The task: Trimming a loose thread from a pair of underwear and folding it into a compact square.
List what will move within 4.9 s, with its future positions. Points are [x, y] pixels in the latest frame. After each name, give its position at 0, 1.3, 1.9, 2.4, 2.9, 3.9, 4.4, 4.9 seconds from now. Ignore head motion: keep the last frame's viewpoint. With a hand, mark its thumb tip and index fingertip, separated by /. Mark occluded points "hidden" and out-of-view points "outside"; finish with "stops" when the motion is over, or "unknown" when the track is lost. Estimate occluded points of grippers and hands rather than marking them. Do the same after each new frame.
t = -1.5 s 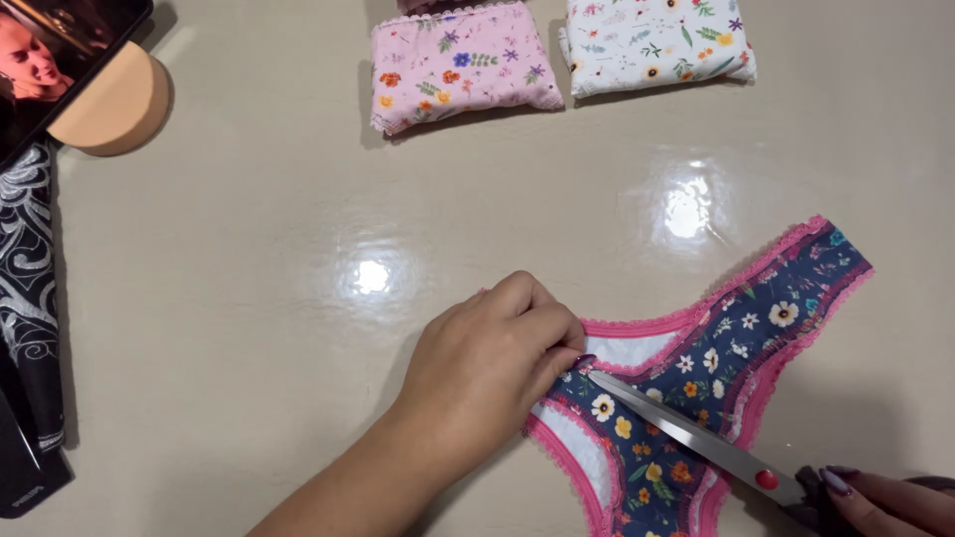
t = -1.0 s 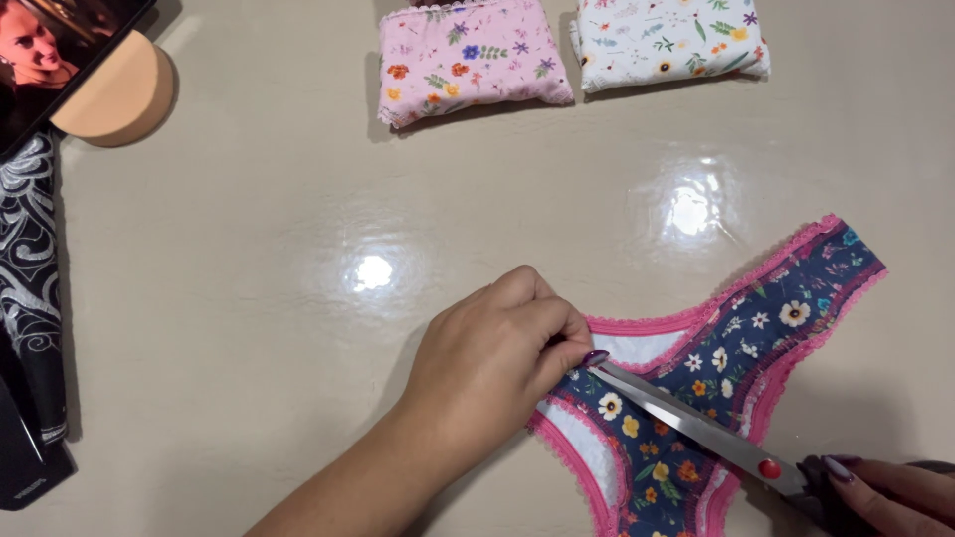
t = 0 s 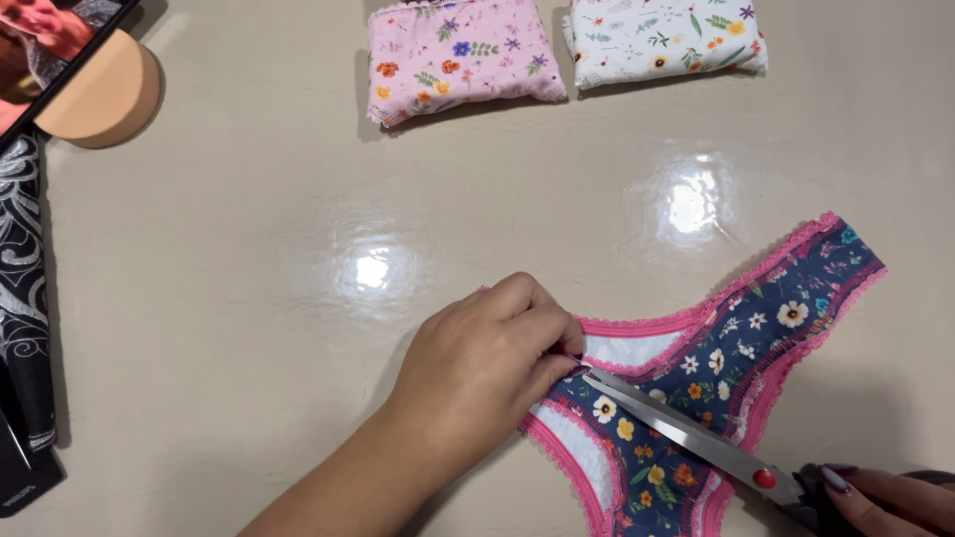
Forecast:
scissors with black handles and red pivot: [760, 477] [756, 465] [767, 474] [767, 470] [775, 467] [774, 458] [783, 450] [787, 446]
left hand: [565, 357]/[568, 348] [557, 350]/[560, 354] [560, 346]/[561, 347] [558, 358]/[563, 350] [560, 359]/[566, 345] [543, 368]/[555, 350] stops
right hand: [830, 491]/[821, 485] [830, 506]/[816, 465] [845, 500]/[835, 472] [835, 488]/[832, 476] [847, 482]/[852, 468] [857, 514]/[834, 449] [851, 445]/[842, 442] [873, 488]/[851, 442]

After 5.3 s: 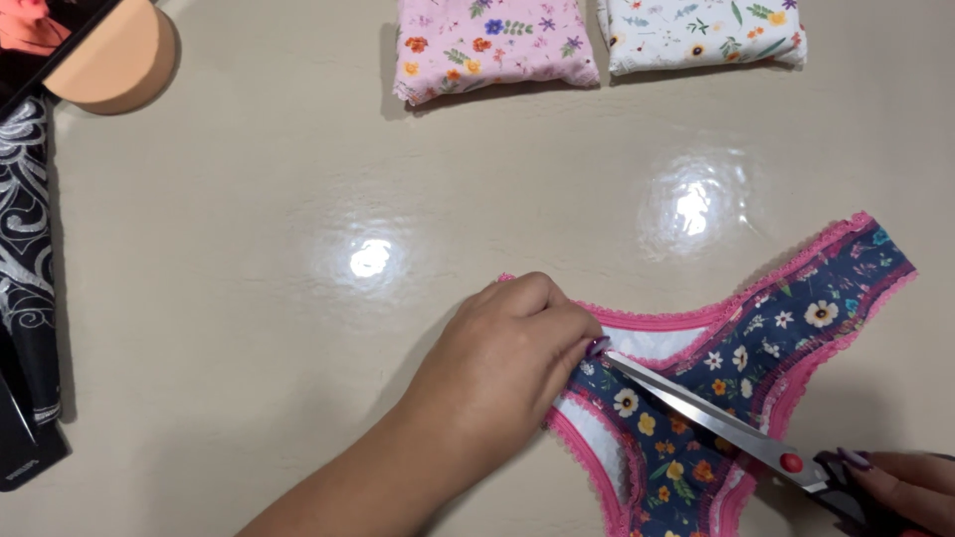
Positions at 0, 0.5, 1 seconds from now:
left hand: [578, 343]/[596, 339] [604, 356]/[602, 358] [608, 335]/[600, 343]
right hand: [856, 534]/[841, 456] [841, 533]/[828, 458] [882, 525]/[836, 454]

